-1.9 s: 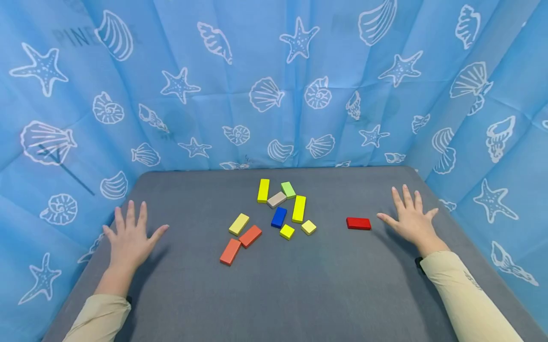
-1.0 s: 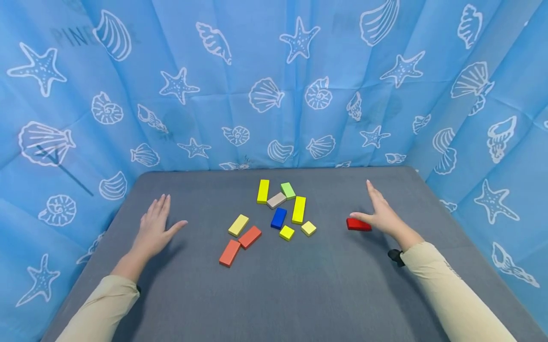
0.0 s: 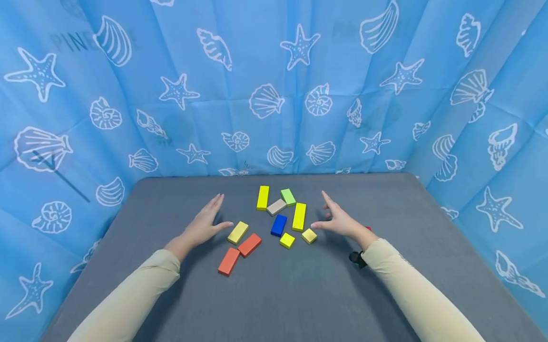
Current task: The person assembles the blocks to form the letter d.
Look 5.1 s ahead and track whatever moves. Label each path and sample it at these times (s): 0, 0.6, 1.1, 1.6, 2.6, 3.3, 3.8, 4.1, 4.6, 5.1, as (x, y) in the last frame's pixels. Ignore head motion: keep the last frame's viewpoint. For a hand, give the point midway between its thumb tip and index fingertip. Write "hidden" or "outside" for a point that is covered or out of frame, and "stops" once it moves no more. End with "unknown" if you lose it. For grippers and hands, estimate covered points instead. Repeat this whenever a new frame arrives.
long yellow block: (263, 197) (263, 197) (263, 197) (261, 197) (257, 197) (256, 201) (255, 204) (255, 209) (268, 224) (290, 256)
long yellow block: (299, 217) (299, 217) (299, 217) (299, 216) (301, 216) (308, 219) (318, 232) (318, 241) (326, 251) (328, 246)
left hand: (233, 210) (254, 204) (266, 199) unknown
right hand: (323, 207) (308, 213) (304, 215) (304, 214) (305, 216) (313, 217) (321, 232) (321, 241) (328, 251) (331, 246)

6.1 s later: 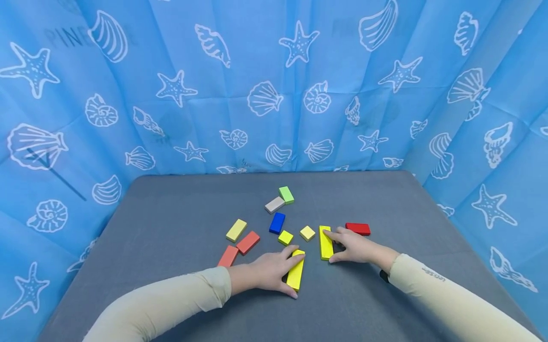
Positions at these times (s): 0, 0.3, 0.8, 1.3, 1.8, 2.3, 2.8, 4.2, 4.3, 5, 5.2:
long yellow block: (295, 270) (296, 271) (300, 274) (323, 277) stops
red block: (358, 229) (358, 229) (358, 229) (358, 229) (358, 229) (358, 229) (358, 229) (358, 229) (357, 229) (350, 211) (345, 207)
left hand: (309, 276) (307, 278) (309, 284) (332, 288) (336, 286) (336, 285) (337, 284) (334, 272) stops
right hand: (331, 247) (329, 244) (327, 237) (323, 235) (323, 237) (323, 238) (322, 238) (363, 232) (363, 232) (358, 206) (356, 202)

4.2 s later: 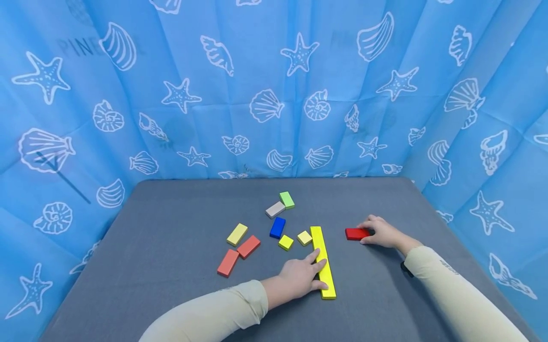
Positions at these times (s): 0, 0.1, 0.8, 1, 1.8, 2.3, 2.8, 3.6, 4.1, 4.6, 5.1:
red block: (357, 234) (357, 234) (349, 216) (345, 212) (324, 208) (316, 211) (314, 214) (314, 218) stops
right hand: (363, 237) (362, 236) (358, 211) (355, 207) (332, 199) (319, 203) (318, 211) (318, 216) (316, 216) (316, 208) (295, 198)

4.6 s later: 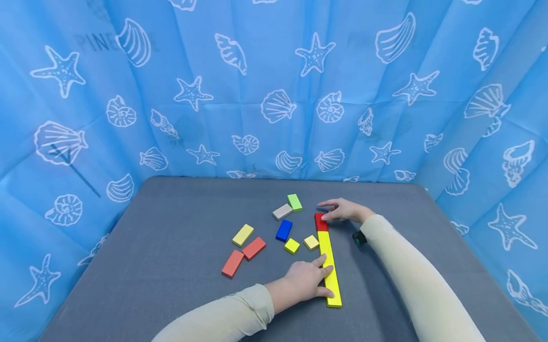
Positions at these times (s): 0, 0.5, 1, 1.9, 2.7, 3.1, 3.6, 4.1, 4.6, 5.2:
light green block: (295, 202) (295, 202) (295, 203) (316, 202) (318, 208) stops
left hand: (340, 283) (339, 283) (339, 283) (341, 283) (342, 288) (343, 292) (343, 292) (343, 292) (343, 292) (325, 280)
right hand: (324, 212) (304, 201) (301, 204) (321, 202) (323, 207) (325, 210) (325, 209) (324, 208) (324, 208) (334, 237)

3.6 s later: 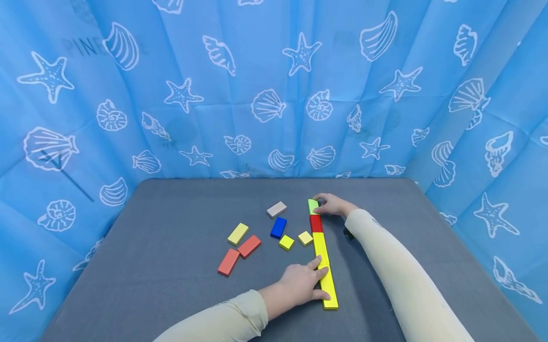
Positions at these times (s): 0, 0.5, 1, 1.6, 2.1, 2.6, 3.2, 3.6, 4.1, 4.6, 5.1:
small pale yellow square block: (305, 237) (305, 237) (305, 237) (305, 237) (305, 237) (305, 237) (305, 237) (305, 237) (302, 242) (280, 246) (272, 244)
left hand: (336, 285) (336, 285) (336, 285) (319, 274) (313, 248) (307, 230) (294, 227) (310, 236) (307, 244) (284, 246) (280, 234)
right hand: (318, 206) (317, 205) (316, 205) (326, 233) (329, 270) (329, 271) unknown

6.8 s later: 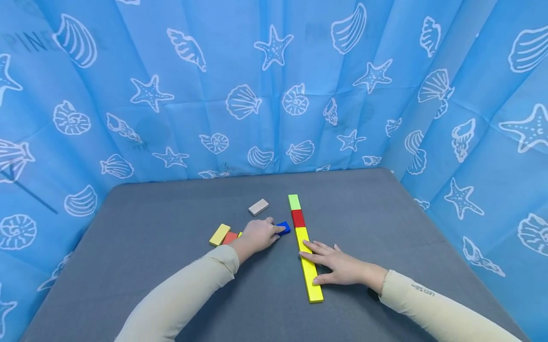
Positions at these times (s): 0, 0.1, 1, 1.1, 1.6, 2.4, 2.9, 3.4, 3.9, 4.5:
beige block: (258, 206) (258, 206) (258, 206) (258, 206) (258, 206) (258, 206) (258, 206) (260, 206) (257, 206) (257, 231)
left hand: (288, 234) (288, 235) (292, 233) (292, 232) (282, 235) (255, 229) (268, 213) (267, 213) (263, 213) (262, 238)

